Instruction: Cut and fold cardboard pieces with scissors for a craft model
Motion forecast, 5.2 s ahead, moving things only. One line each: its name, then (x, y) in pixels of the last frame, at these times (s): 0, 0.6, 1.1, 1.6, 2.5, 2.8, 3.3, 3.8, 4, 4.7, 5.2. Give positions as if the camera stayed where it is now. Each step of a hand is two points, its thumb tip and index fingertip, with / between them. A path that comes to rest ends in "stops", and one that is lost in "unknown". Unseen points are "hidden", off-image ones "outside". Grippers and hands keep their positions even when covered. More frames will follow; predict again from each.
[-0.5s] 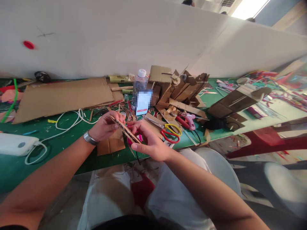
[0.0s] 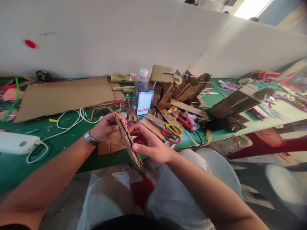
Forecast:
layered brown cardboard pieces: (129, 141) (131, 141) (131, 143) (131, 143) (131, 140) (131, 140) (131, 139) (134, 136) (136, 134) (133, 140) (133, 141)
left hand: (120, 129)/(119, 122) (123, 129)/(121, 122) (124, 131)/(124, 122) (125, 131)/(125, 124) (125, 127)/(125, 120) (125, 127)/(125, 119) (124, 126)/(123, 117) (121, 129)/(121, 127) (121, 132)/(121, 129) (123, 130)/(123, 128) (124, 129)/(123, 128)
right hand: (132, 147)/(129, 134) (134, 141)/(134, 130) (133, 141)/(138, 136) (135, 133)/(138, 137) (139, 140)/(140, 140) (138, 140)/(140, 142) (135, 144)/(139, 139) (149, 127)/(147, 124) (152, 125)/(148, 123) (142, 132)/(145, 131) (136, 133)/(144, 135)

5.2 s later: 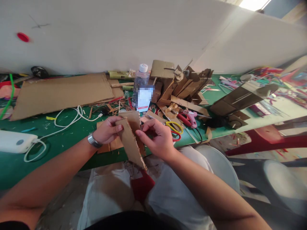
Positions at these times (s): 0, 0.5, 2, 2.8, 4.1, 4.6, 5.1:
right hand: (136, 131)/(144, 133) (135, 132)/(143, 134) (141, 130)/(144, 133) (143, 130)/(147, 134) (139, 136)/(141, 138) stops

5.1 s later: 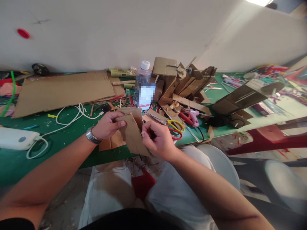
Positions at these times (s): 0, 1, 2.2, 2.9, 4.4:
layered brown cardboard pieces: (134, 132) (134, 132) (132, 129) (133, 134) (134, 144)
left hand: (127, 123)/(126, 121) (126, 121)/(125, 120) (123, 118)/(122, 116) (126, 123)/(125, 122) (128, 129)/(128, 128)
right hand: (142, 134)/(145, 137) (142, 134)/(144, 136) (143, 134)/(143, 136) (144, 131)/(145, 133) (149, 122)/(147, 128)

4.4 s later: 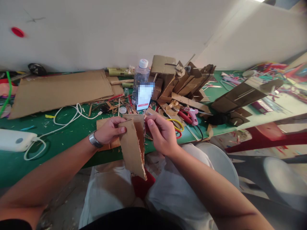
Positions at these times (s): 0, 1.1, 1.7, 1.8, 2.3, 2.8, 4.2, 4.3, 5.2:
right hand: (147, 121)/(146, 127) (154, 118)/(151, 122) (141, 129)/(146, 130) (141, 127)/(147, 131) (149, 121)/(152, 130) (145, 127)/(149, 132) (142, 125)/(145, 129) (142, 126)/(145, 130) (146, 122)/(148, 127)

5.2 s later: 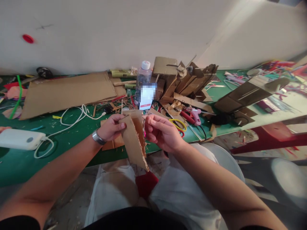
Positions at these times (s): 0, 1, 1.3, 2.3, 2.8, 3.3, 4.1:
layered brown cardboard pieces: (134, 139) (134, 136) (134, 135) (154, 167) outside (196, 223) (123, 151)
left hand: (126, 126)/(127, 124) (128, 123)/(128, 122) (128, 121)/(127, 122) (141, 153)/(134, 138) outside/(136, 182) (166, 205)/(148, 160) (108, 142)/(104, 134)
right hand: (149, 122)/(151, 126) (140, 131)/(146, 133) (139, 132)/(144, 127) (163, 159)/(172, 162) outside outside/(225, 225) (136, 141)/(133, 143)

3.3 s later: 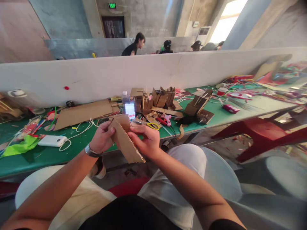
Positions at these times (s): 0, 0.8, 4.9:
layered brown cardboard pieces: (126, 138) (109, 130) (110, 131)
left hand: (114, 129)/(114, 124) (102, 126)/(101, 125) unknown
right hand: (127, 134)/(129, 131) (116, 125)/(114, 126) (116, 130)/(118, 132)

